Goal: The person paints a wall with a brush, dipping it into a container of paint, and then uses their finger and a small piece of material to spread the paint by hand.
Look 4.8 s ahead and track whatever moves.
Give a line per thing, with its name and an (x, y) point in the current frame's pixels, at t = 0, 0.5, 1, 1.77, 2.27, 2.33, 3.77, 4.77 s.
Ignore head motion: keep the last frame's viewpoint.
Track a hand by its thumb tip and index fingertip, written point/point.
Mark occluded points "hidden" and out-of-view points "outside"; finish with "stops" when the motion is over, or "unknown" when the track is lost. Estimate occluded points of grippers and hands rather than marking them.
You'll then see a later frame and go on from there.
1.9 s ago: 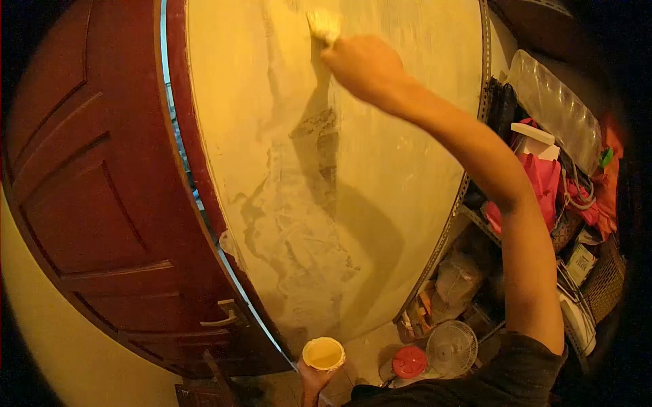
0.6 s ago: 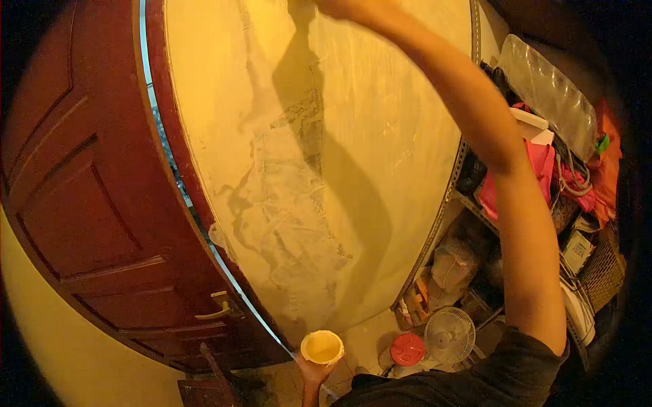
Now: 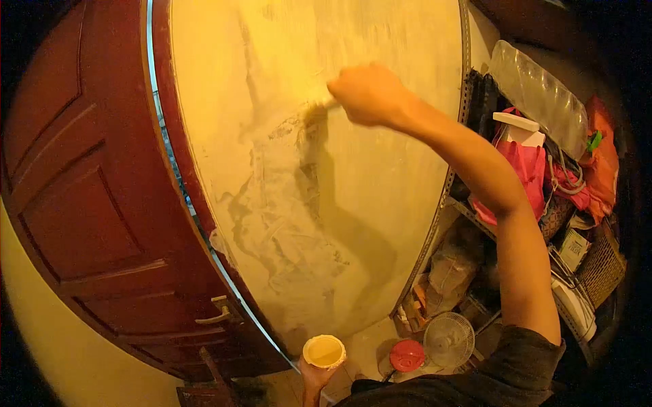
small plastic paint container: (324, 352) (317, 350) (310, 349) (317, 350) hidden hidden (314, 356) (315, 359)
flat paintbrush: (322, 108) (287, 46) outside (279, 16) outside outside hidden (242, 25)

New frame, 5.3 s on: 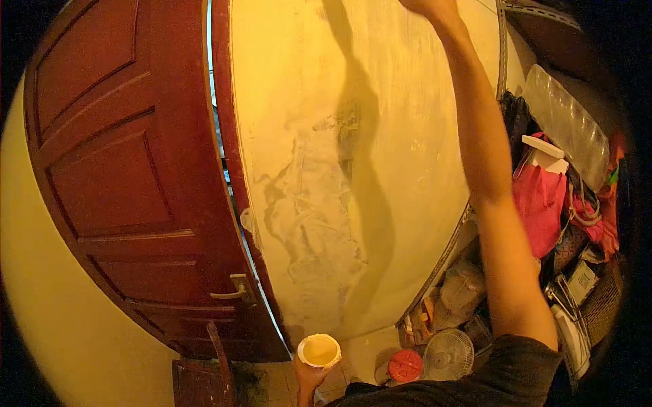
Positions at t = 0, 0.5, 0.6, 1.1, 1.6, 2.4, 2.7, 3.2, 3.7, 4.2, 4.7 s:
small plastic paint container: (321, 349) (320, 352) (322, 352) (318, 352) (315, 350) (320, 345) (324, 343) (326, 345) (322, 348) (330, 355) (336, 352)
flat paintbrush: (338, 183) (355, 292) (352, 311) (343, 333) (338, 335) (348, 329) (343, 332) (329, 340) (333, 344) (338, 348) (342, 351)
right hand: outside (376, 300)/(376, 305) (374, 313)/(376, 320) (368, 332)/(367, 330) (362, 333)/(366, 329) (370, 327)/(372, 321) (365, 330)/(371, 321) (347, 340)/(347, 337) (330, 352)/(333, 348) (337, 352)/(340, 346) (352, 352)/(353, 340)

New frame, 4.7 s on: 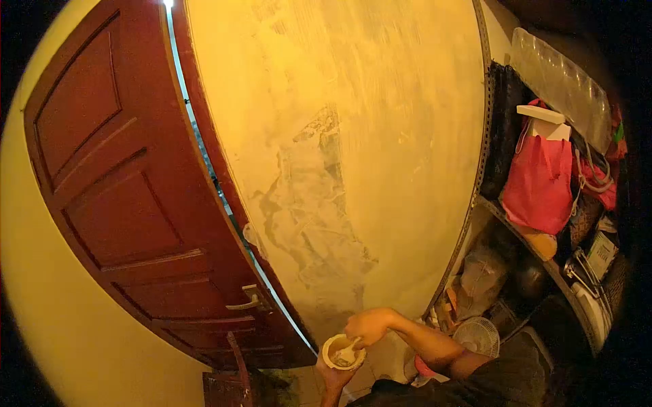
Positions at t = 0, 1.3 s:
small plastic paint container: (343, 353) (315, 339)
flat paintbrush: (347, 352) (336, 257)
left hand: (362, 353)/(338, 340) (334, 344)/(311, 331)
right hand: (357, 352)/(358, 340) (366, 249)/(366, 247)

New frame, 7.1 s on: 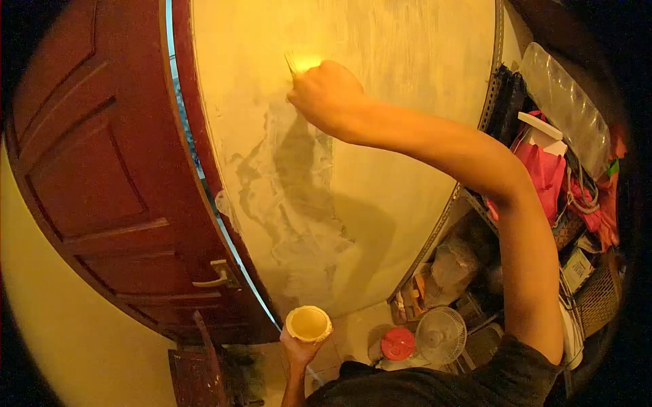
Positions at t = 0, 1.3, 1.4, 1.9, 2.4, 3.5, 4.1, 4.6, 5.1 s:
flat paintbrush: (302, 68) (284, 30) (289, 92) outside hidden hidden (325, 153) (343, 48) hidden
right hand: (316, 98)/(317, 97) (278, 64)/(287, 66) (302, 116)/(310, 115) outside outside outside (348, 175)/(352, 176) (359, 31)/(363, 31) (349, 20)/(355, 23)

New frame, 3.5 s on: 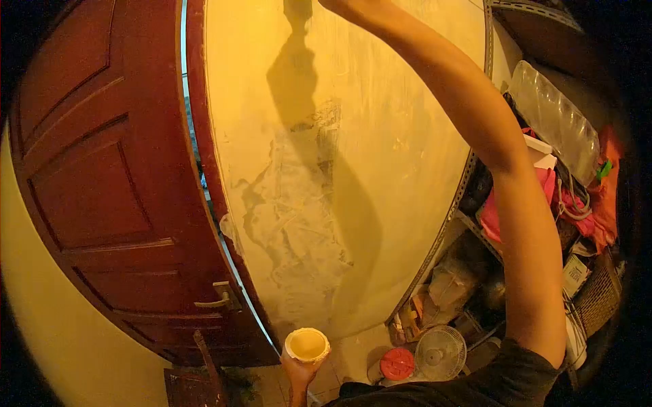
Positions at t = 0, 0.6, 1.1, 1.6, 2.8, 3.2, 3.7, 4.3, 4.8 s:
small plastic paint container: (307, 346) (306, 345) (310, 347) (309, 347) (311, 349) (302, 353) (303, 353) (315, 357) (317, 358)
flat paintbrush: hidden (327, 180) (345, 82) hidden hidden (338, 237) (351, 307) (354, 318) (346, 351)
left hand: (328, 351)/(300, 337) (326, 352)/(300, 337) (332, 351)/(307, 335) (331, 352)/(305, 338) (333, 356)/(307, 340) (324, 358)/(300, 344) (322, 359)/(297, 345) (335, 363)/(316, 351) (336, 365)/(312, 349)
right hand: outside (348, 201)/(352, 201) (359, 65)/(362, 65) (350, 55)/(355, 57) (339, 75)/(347, 74) (352, 258)/(355, 255) (370, 319)/(366, 321) (372, 327)/(367, 329) (372, 351)/(366, 344)

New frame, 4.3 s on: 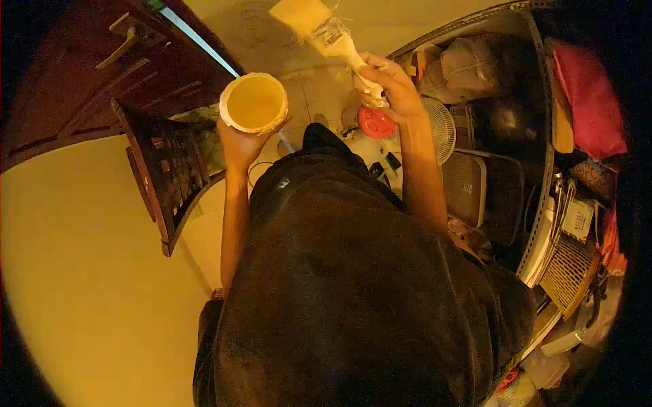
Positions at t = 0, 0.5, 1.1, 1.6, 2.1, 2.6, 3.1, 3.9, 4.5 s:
small plastic paint container: (254, 104) (259, 105) (279, 125) (270, 124) (266, 124) (268, 117) (279, 111) (273, 102) (237, 79)
flat paintbrush: (333, 41) (304, 100) (288, 111) (276, 120) (275, 121) (274, 122) (293, 118) (281, 103) (288, 34)
left hand: (287, 116)/(257, 91) (288, 119)/(252, 88) (311, 138)/(279, 100) (300, 140)/(269, 102) (302, 138)/(270, 100) (290, 127)/(256, 94) (308, 122)/(274, 90) (305, 115)/(267, 81) (262, 77)/(232, 59)
right hand: (363, 65)/(353, 65) (352, 112)/(345, 94) (298, 131)/(298, 121) (301, 129)/(303, 118) (280, 131)/(281, 123) (292, 122)/(295, 108) (314, 120)/(320, 108) (314, 109)/(315, 96) (343, 46)/(346, 52)

